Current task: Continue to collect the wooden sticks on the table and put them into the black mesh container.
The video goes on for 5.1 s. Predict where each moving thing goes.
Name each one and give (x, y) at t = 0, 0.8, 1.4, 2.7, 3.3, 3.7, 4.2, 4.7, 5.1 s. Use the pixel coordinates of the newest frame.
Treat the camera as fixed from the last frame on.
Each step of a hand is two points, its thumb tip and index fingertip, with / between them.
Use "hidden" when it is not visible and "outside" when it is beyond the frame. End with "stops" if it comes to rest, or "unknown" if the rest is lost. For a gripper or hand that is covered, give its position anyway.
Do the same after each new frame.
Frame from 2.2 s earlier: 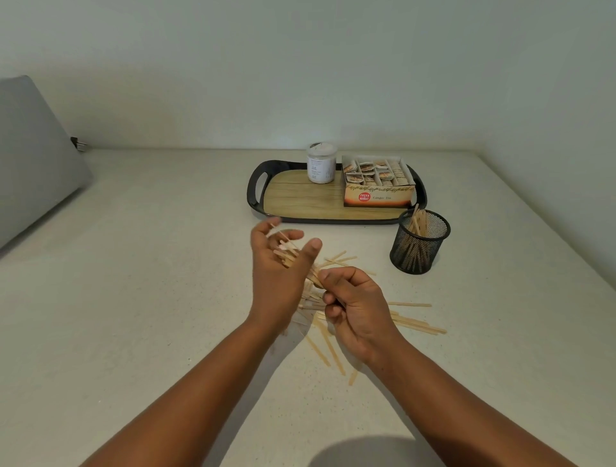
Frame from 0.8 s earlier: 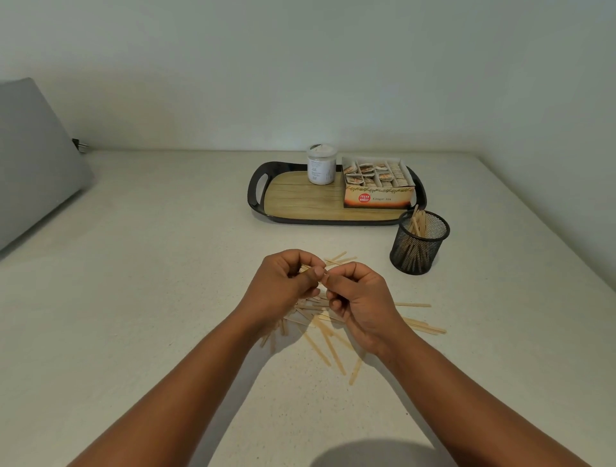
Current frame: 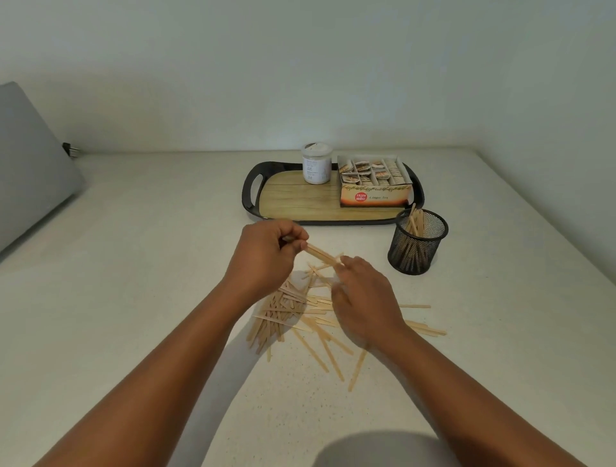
bunch of wooden sticks: (318, 253) (421, 228) (418, 223) hidden hidden hidden hidden hidden hidden
bunch of wooden sticks: (414, 325) (414, 325) (414, 325) (330, 306) (328, 305) (330, 305) (333, 300) (331, 296) (331, 284)
left hand: (302, 241)/(310, 238) (409, 218)/(416, 223) (412, 208)/(419, 206) (293, 307)/(303, 297) (296, 302)/(303, 301) (296, 303)/(306, 302) (301, 297)/(310, 297) (307, 306)/(311, 305) (306, 297)/(314, 298)
right hand: (336, 283)/(334, 264) (330, 292)/(331, 283) (329, 291)/(330, 280) (359, 317)/(361, 313) (362, 308)/(354, 306) (360, 309)/(350, 305) (367, 296)/(353, 291) (352, 304)/(352, 306) (357, 306)/(354, 308)

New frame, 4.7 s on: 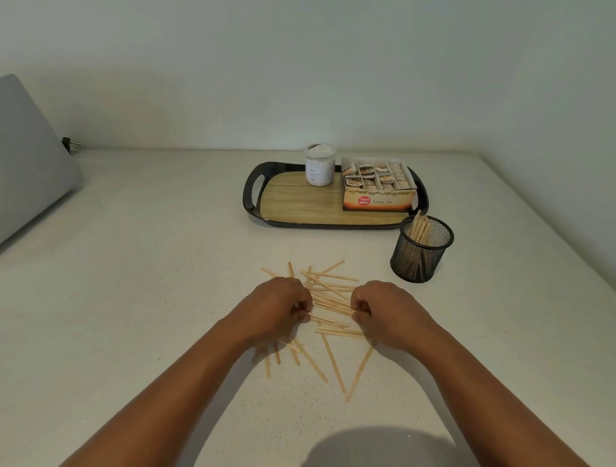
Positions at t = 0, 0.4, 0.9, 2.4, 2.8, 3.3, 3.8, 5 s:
bunch of wooden sticks: (332, 302) (332, 291) (314, 265) (323, 282) (321, 283) (321, 285) (327, 285) (320, 282)
left hand: (306, 313)/(311, 312) (306, 304)/(314, 304) (308, 270)/(313, 270) (322, 279)/(332, 269) (320, 279)/(330, 270) (321, 284)/(331, 274) (328, 284)/(335, 273) (319, 268)/(328, 266)
right hand: (353, 311)/(353, 314) (358, 314)/(355, 316) (351, 287)/(346, 278) (394, 327)/(384, 320) (388, 331)/(385, 320) (386, 332)/(384, 322) (364, 297)/(357, 284) (326, 291)/(322, 279)

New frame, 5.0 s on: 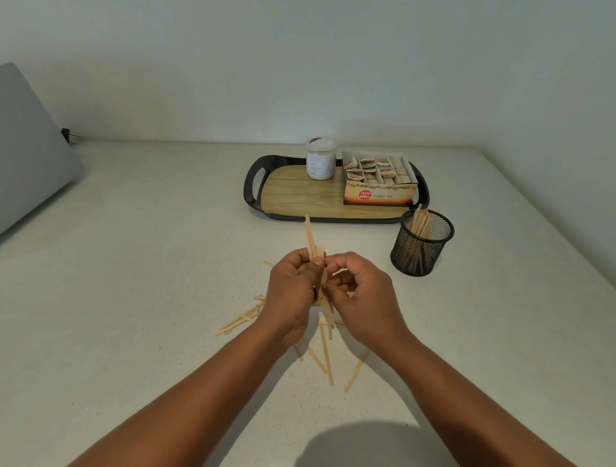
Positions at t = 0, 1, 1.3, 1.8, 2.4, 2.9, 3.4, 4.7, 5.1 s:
bunch of wooden sticks: (321, 274) (314, 261) (313, 261) (317, 269) (322, 281) (321, 278) (332, 275) (426, 226) (422, 229)
left hand: (320, 260)/(329, 258) (307, 250)/(322, 244) (308, 254)/(318, 246) (316, 255)/(317, 244) (315, 258)/(329, 265) (317, 269)/(323, 264) (325, 263)/(331, 262) (327, 293)/(333, 284) (327, 293)/(333, 284)
right hand: (327, 283)/(323, 270) (335, 272)/(322, 277) (333, 267)/(323, 281) (328, 272)/(321, 273) (322, 275)/(319, 278) (325, 282)/(325, 278) (326, 277)/(328, 269) (426, 212)/(435, 207) (434, 213)/(432, 206)

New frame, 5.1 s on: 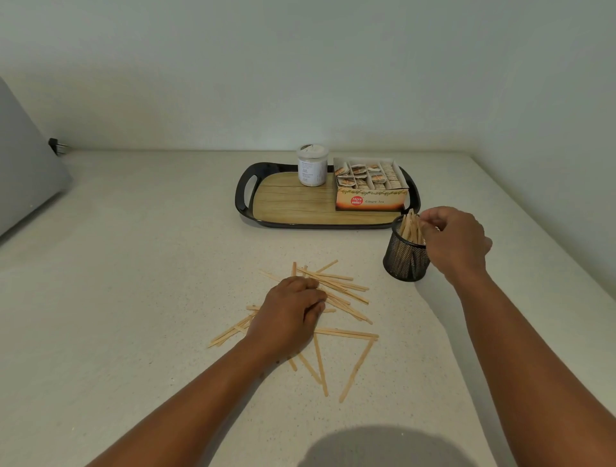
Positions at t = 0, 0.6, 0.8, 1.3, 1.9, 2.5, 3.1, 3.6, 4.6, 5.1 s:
bunch of wooden sticks: (337, 288) (337, 288) (320, 286) (317, 287) (316, 290) (319, 291) (322, 269) (317, 285) (310, 278) (309, 276)
left hand: (320, 301)/(326, 292) (314, 295)/(325, 291) (297, 287)/(315, 278) (295, 290)/(306, 280) (292, 285)/(304, 269) (273, 288)/(282, 289) (280, 269)/(294, 266) (313, 273)/(310, 269) (308, 263)/(308, 259) (298, 264)/(297, 254)
right hand: (425, 218)/(423, 212) (341, 276)/(333, 267) (325, 296)/(329, 283) (339, 290)/(330, 296) (338, 297)/(330, 297) (337, 295)/(339, 298) (339, 288)/(339, 286) (316, 279)/(316, 278) (318, 276)/(314, 281) (320, 278)/(316, 276)

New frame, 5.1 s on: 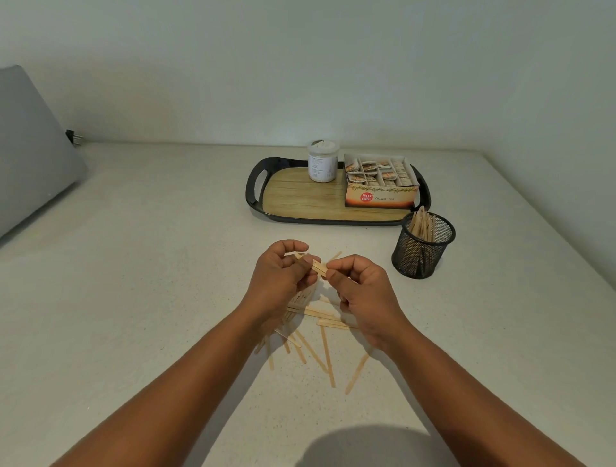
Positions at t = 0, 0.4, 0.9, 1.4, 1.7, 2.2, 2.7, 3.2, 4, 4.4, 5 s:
bunch of wooden sticks: (320, 269) (320, 269) (314, 268) (301, 267) (295, 271) (286, 289) (287, 287) (290, 288) (308, 292) (313, 289) (344, 227)
bunch of wooden sticks: (327, 320) (327, 320) (327, 320) (327, 320) (327, 320) (323, 314) (320, 311) (322, 306) (327, 309) stops
left hand: (307, 258)/(307, 248) (314, 262)/(318, 256) (307, 256)/(313, 254) (299, 253)/(312, 254) (300, 275)/(298, 284) (291, 347)/(286, 307) (286, 315)/(283, 308) (285, 296)/(283, 305) (302, 294)/(299, 302) (313, 302)/(308, 302) (347, 234)/(354, 244)
right hand: (329, 271)/(325, 269) (328, 272)/(326, 271) (330, 280)/(327, 272) (337, 285)/(336, 278) (358, 336)/(348, 299) (359, 326)/(354, 311) (356, 314)/(362, 316) (354, 314)/(355, 312) (356, 306)/(358, 311) (341, 310)/(346, 315) (331, 304)/(341, 307)

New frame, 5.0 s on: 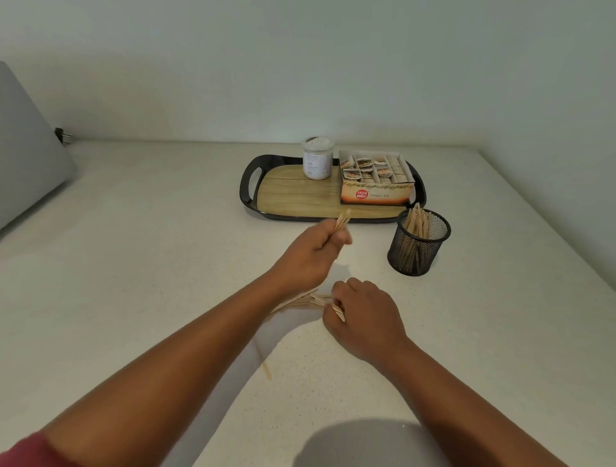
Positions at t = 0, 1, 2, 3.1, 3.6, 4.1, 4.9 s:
bunch of wooden sticks: (339, 225) (417, 207) hidden hidden hidden hidden hidden
bunch of wooden sticks: (325, 304) (329, 303) (328, 304) (308, 296) (310, 288) (325, 265) (319, 274)
left hand: (342, 232)/(349, 242) (421, 213)/(418, 207) (383, 216)/(389, 204) (289, 303)/(290, 294) (277, 286)/(284, 290) (311, 277)/(322, 274) (320, 288)/(325, 287)
right hand: (327, 303)/(336, 305) (322, 304)/(333, 300) (326, 301)/(338, 302) (329, 303)/(326, 300) (344, 283)/(342, 292) (329, 267)/(323, 260) (332, 253)/(323, 228)

